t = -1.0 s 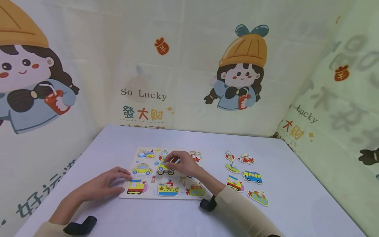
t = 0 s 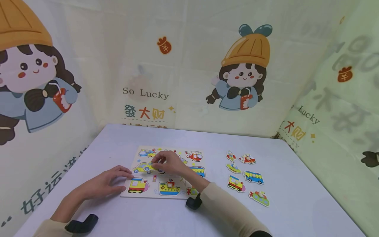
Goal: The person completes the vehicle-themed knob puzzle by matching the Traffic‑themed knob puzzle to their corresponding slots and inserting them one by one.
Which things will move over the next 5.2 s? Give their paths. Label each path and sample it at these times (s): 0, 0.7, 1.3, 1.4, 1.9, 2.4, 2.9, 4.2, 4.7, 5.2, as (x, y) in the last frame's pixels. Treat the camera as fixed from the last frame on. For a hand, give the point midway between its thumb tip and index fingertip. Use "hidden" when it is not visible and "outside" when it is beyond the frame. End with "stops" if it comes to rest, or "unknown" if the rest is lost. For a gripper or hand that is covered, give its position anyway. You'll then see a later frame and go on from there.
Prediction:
yellow car puzzle piece: (152, 166) (142, 169) stops
right hand: (151, 166) (142, 167) (140, 167) (139, 167) (141, 167) (152, 164) (160, 166) (195, 163) (206, 162) (219, 162)

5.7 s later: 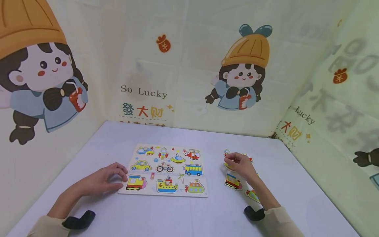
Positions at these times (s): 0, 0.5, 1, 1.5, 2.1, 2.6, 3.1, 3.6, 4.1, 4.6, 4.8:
yellow flying saucer puzzle piece: (229, 167) (229, 167) (229, 167) (230, 166) (230, 165) (227, 165) (221, 165) (213, 165) (205, 162) (197, 161) (194, 160)
right hand: (226, 161) (229, 162) (231, 164) (230, 166) (231, 164) (227, 164) (220, 165) (212, 164) (204, 161) (196, 159) (192, 160)

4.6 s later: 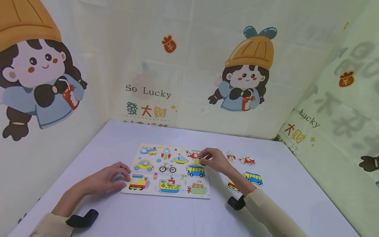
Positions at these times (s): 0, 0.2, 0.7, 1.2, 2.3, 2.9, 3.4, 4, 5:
yellow flying saucer puzzle piece: (200, 162) (197, 162) (190, 163) (182, 162) stops
right hand: (199, 161) (195, 161) (188, 161) (180, 160) (176, 159) (180, 156) (189, 155) (202, 153) (226, 152)

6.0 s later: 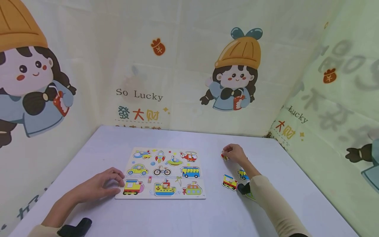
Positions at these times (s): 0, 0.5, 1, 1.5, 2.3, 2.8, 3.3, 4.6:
red and white rocket puzzle piece: (225, 155) (225, 155) (223, 156) (214, 155) (202, 156) (194, 158) (186, 161) (170, 162)
right hand: (224, 154) (224, 153) (222, 153) (213, 153) (200, 154) (192, 156) (184, 159) (167, 160)

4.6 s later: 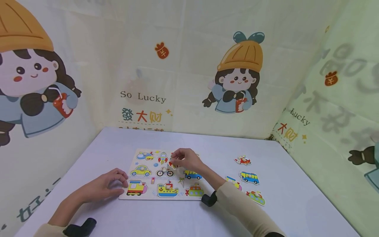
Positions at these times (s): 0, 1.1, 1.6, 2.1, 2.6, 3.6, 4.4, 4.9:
red and white rocket puzzle piece: (174, 163) (164, 160) stops
right hand: (170, 161) (161, 158) (160, 157) (159, 156) (163, 155) (181, 157) (194, 168) (203, 171)

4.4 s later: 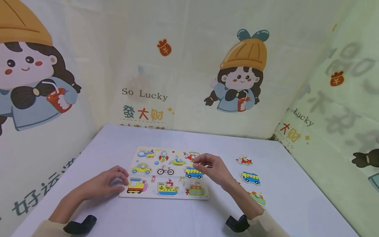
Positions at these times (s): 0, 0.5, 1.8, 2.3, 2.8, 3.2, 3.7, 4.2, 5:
yellow and red train puzzle piece: (233, 184) (233, 184) (233, 184) (233, 184) (233, 184) (233, 184) (232, 183) (227, 183) (215, 186)
right hand: (193, 166) (203, 169) (226, 178) (230, 180) (232, 182) (232, 183) (232, 183) (226, 183) (213, 185)

